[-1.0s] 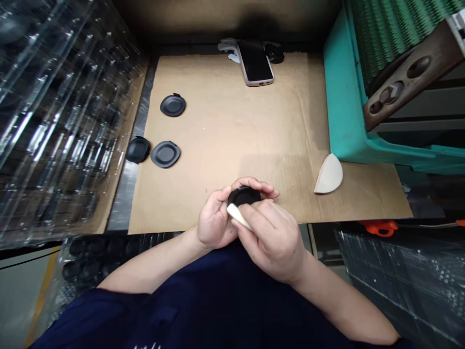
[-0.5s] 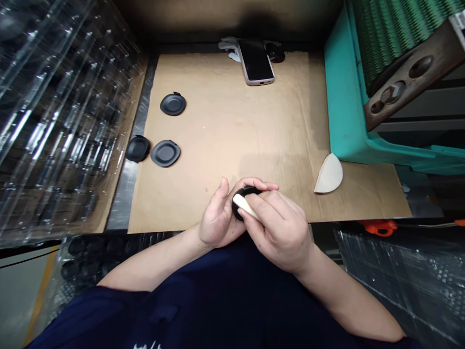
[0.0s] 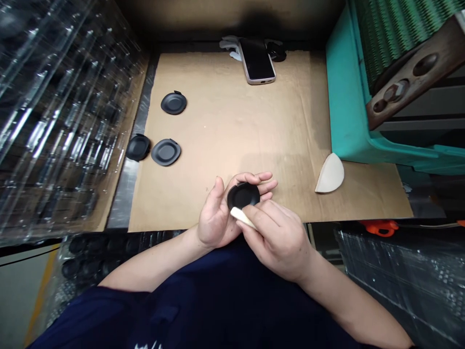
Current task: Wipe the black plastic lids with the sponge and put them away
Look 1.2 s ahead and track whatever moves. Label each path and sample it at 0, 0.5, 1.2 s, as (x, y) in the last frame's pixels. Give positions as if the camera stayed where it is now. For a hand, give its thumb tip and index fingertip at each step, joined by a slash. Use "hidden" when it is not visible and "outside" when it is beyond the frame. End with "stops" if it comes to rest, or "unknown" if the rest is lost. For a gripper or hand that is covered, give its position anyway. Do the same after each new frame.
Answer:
cream sponge pad: (243, 217) (242, 219) (260, 205)
left hand: (218, 174)/(256, 183) (229, 177)/(246, 178) (238, 178)/(266, 175)
right hand: (245, 218)/(239, 214) (250, 218)/(245, 208) (263, 202)/(262, 194)

